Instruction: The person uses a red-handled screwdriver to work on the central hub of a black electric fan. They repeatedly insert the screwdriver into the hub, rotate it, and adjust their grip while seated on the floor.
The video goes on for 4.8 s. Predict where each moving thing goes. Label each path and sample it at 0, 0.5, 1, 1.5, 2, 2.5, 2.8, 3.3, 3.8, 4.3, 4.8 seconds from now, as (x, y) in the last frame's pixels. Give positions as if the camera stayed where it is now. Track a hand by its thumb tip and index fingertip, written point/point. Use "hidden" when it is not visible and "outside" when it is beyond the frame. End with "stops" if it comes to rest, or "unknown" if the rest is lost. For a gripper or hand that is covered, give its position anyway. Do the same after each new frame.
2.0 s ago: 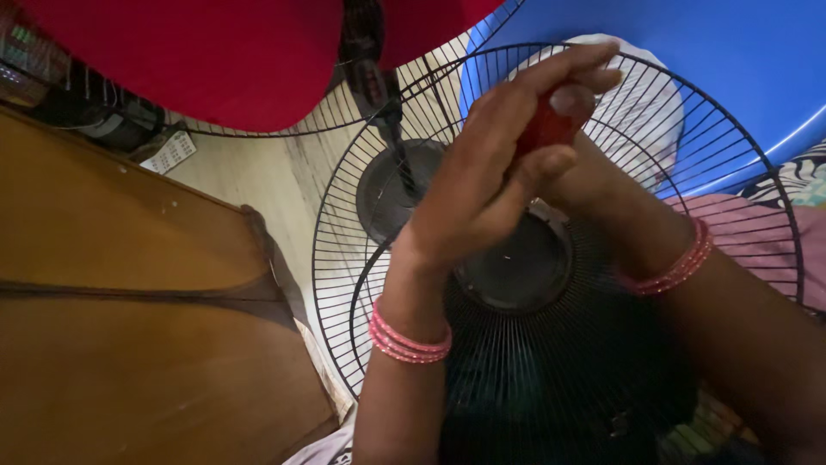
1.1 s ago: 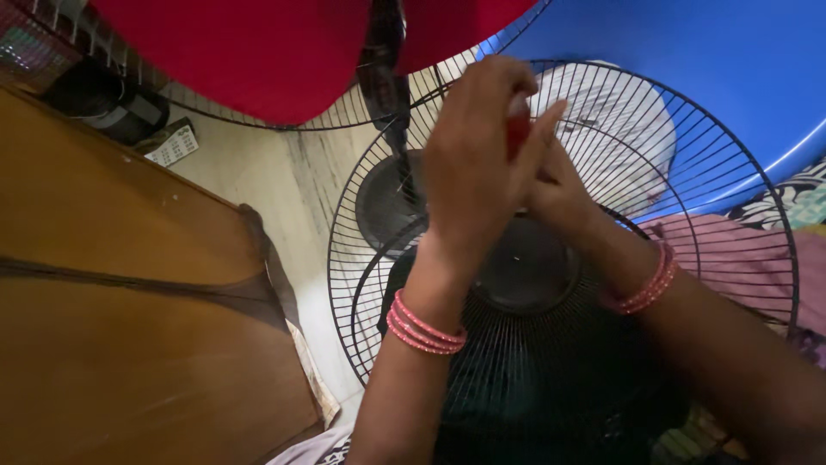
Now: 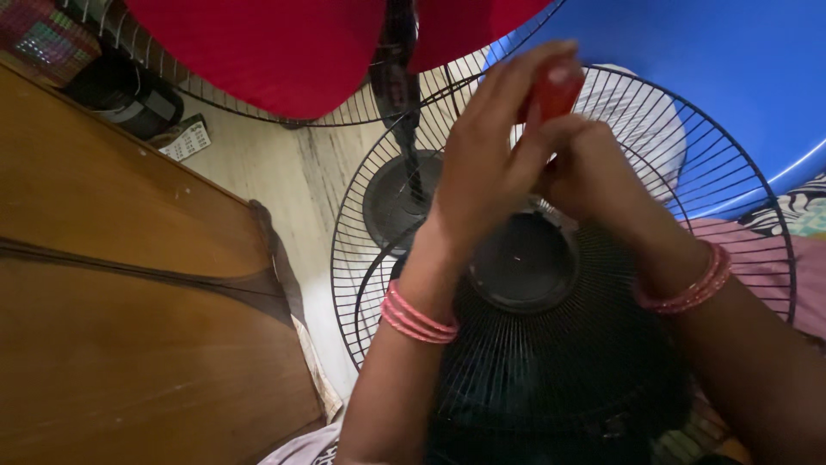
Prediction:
red-handled screwdriver: (551, 103) (555, 119) (529, 126) (545, 132) (546, 128) (568, 152) (556, 152) (612, 153) (604, 162) (577, 166) (563, 168)
left hand: (579, 122)/(559, 57) (499, 211)/(512, 190) (515, 198)/(509, 187) (517, 198)/(527, 185) (537, 188)/(526, 160) (531, 190)/(547, 168) (527, 189)/(538, 167) (509, 213)/(506, 198) (512, 211)/(506, 203) (502, 207)/(505, 200) (502, 209)/(505, 201)
right hand: (515, 168)/(517, 132) (518, 180)/(516, 161) (506, 179)/(519, 154) (541, 148)/(522, 96) (512, 158)/(549, 111) (562, 143)/(565, 95) (543, 129)/(557, 110) (635, 119)/(669, 110) (622, 133)/(660, 123) (591, 137)/(627, 126) (567, 138)/(602, 133)

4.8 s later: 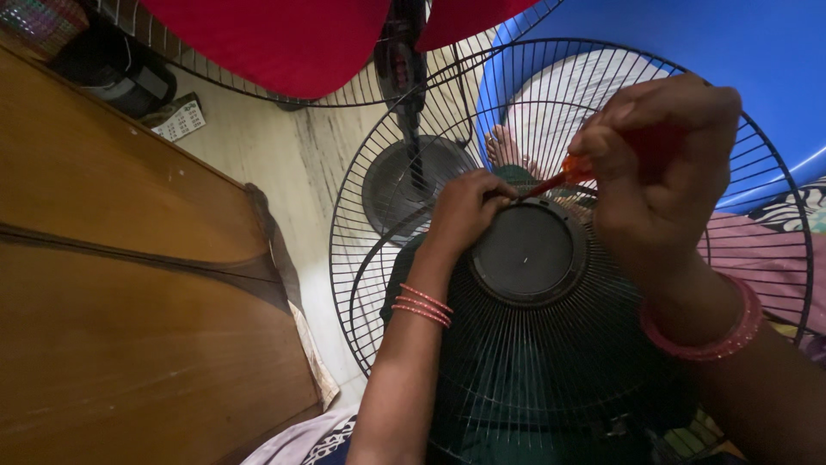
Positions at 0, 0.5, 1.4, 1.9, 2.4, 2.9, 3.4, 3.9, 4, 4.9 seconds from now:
red-handled screwdriver: (589, 163) (576, 156) (552, 125) (557, 123) (538, 131) (536, 123) (543, 129) (554, 130) stops
left hand: (509, 202)/(513, 195) (508, 203)/(512, 195) (505, 203)/(509, 196) (503, 202)/(509, 195) (525, 184)/(536, 157) (531, 177)/(529, 159) (531, 181)/(535, 149) (538, 175)/(530, 157) (539, 174)/(530, 157) (542, 175)/(539, 152)
right hand: (594, 129)/(635, 124) (576, 127)/(609, 103) (512, 130)/(551, 67) (519, 135)/(558, 56) (533, 134)/(524, 68) (516, 148)/(544, 88) (555, 139)/(543, 89) (578, 129)/(558, 94) (551, 149)/(557, 93) (537, 159)/(548, 90)

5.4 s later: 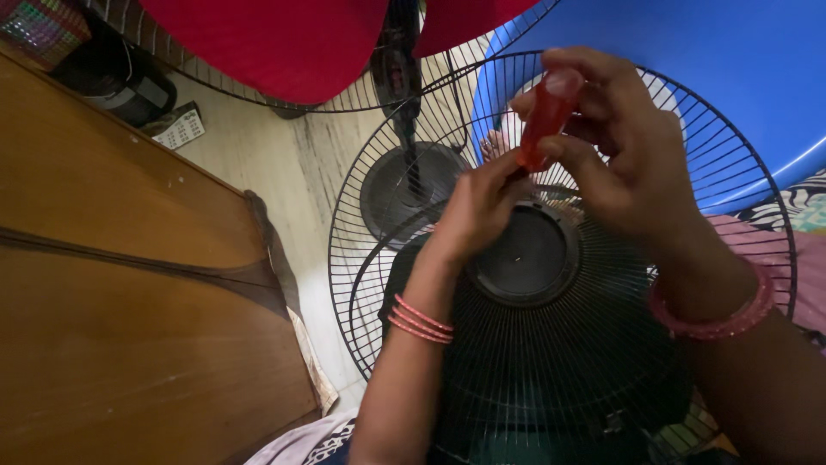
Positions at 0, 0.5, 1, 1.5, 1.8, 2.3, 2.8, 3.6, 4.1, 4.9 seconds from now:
red-handled screwdriver: (546, 127) (538, 130) (541, 126) (550, 124) (538, 129) (558, 125) (563, 160) (575, 128) (552, 128) (552, 122)
left hand: (533, 183)/(538, 148) (530, 179)/(529, 163) (529, 185)/(532, 155) (539, 182)/(526, 164) (540, 188)/(524, 161) (547, 186)/(523, 171) (527, 193)/(538, 175) (534, 177)/(541, 155) stops
right hand: (545, 142)/(553, 67) (528, 163)/(521, 102) (539, 151)/(532, 101) (518, 165)/(519, 107) (523, 172)/(512, 108) (542, 145)/(545, 74) (558, 186)/(529, 143) (515, 147)/(558, 76) (557, 135)/(561, 83) (532, 132)/(561, 68)

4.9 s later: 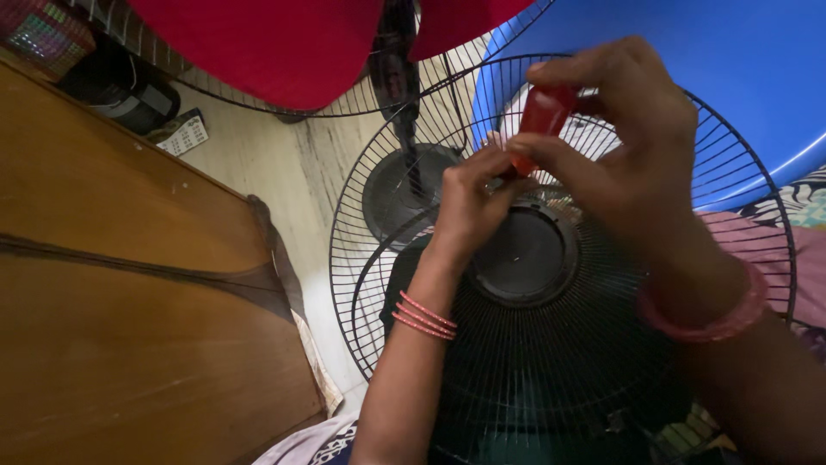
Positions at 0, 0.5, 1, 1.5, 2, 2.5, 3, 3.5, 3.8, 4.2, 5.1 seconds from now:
red-handled screwdriver: (539, 124) (538, 126) (539, 126) (561, 136) (517, 145) (549, 124) (528, 137) (538, 130) (501, 129) (542, 143) (540, 140)
left hand: (527, 184)/(528, 157) (530, 182)/(535, 157) (525, 179)/(529, 158) (532, 188)/(538, 162) (514, 183)/(523, 165) (524, 187)/(530, 162) (516, 183)/(527, 163) (529, 185)/(526, 165) (507, 183)/(518, 162) (520, 187)/(531, 163) (521, 188)/(535, 159)
right hand: (516, 136)/(541, 73) (522, 151)/(538, 81) (522, 162)/(564, 51) (524, 120)/(540, 85) (531, 147)/(502, 98) (511, 136)/(583, 76) (536, 135)/(520, 80) (497, 141)/(541, 87) (516, 163)/(510, 74) (516, 129)/(514, 102) (514, 158)/(544, 106)

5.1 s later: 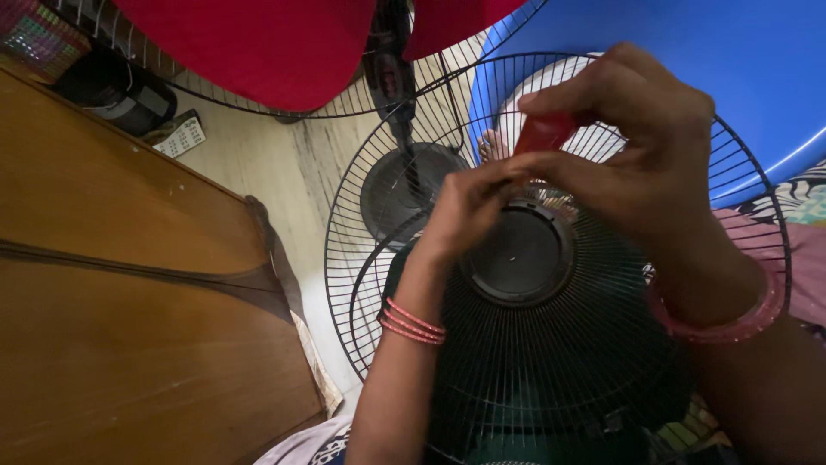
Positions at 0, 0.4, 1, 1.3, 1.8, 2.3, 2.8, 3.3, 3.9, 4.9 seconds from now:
red-handled screwdriver: (539, 139) (566, 144) (533, 143) (547, 139) (526, 145) (533, 144) (530, 144) (510, 167) (606, 175) (571, 190)
left hand: (521, 187)/(535, 158) (529, 187)/(540, 163) (516, 185)/(529, 165) (522, 185)/(524, 171) (513, 185)/(526, 158) (512, 183)/(519, 160) (506, 190)/(520, 173) (499, 211)/(503, 191) (502, 209)/(501, 197) (471, 232)/(480, 208)
right hand: (513, 158)/(542, 106) (510, 165)/(545, 86) (513, 147)/(520, 109) (502, 144)/(528, 113) (523, 153)/(516, 121) (501, 165)/(508, 133) (501, 151)/(510, 128) (484, 175)/(498, 146) (611, 134)/(661, 115) (576, 192)/(597, 136)

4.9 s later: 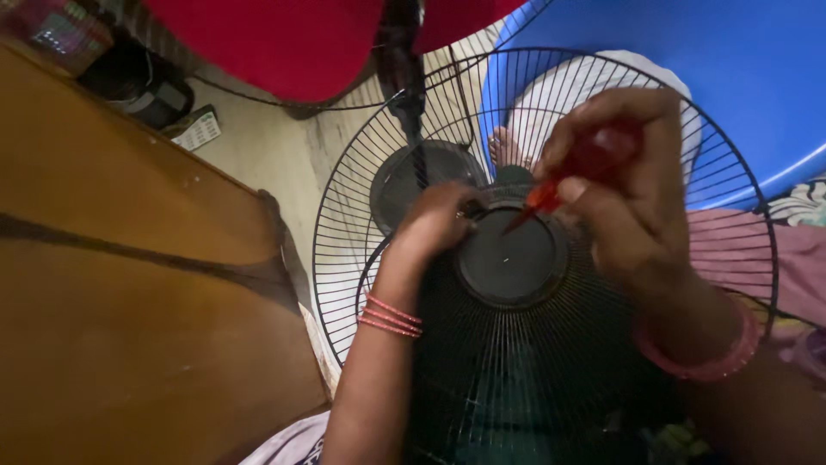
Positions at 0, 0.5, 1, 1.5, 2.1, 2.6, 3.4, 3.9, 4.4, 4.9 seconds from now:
red-handled screwdriver: (563, 181) (494, 240) (476, 248) (467, 247) (457, 231) (459, 231) (467, 224) (471, 237) (478, 275) (472, 246)
left hand: (473, 226)/(482, 203) (448, 279)/(460, 249) (452, 277)/(461, 252) (450, 276)/(460, 252) (449, 264)/(461, 244) (466, 263)/(467, 236) (477, 264)/(463, 240) (456, 267)/(459, 258) (475, 271)/(463, 238) (477, 268)/(472, 250)
right hand: (568, 183)/(587, 127) (489, 247)/(487, 201) (474, 250)/(468, 208) (459, 252)/(449, 215) (421, 264)/(413, 209) (433, 263)/(406, 215) (434, 259)/(430, 236) (447, 276)/(436, 265) (459, 240)/(475, 292) (463, 174)/(467, 234)

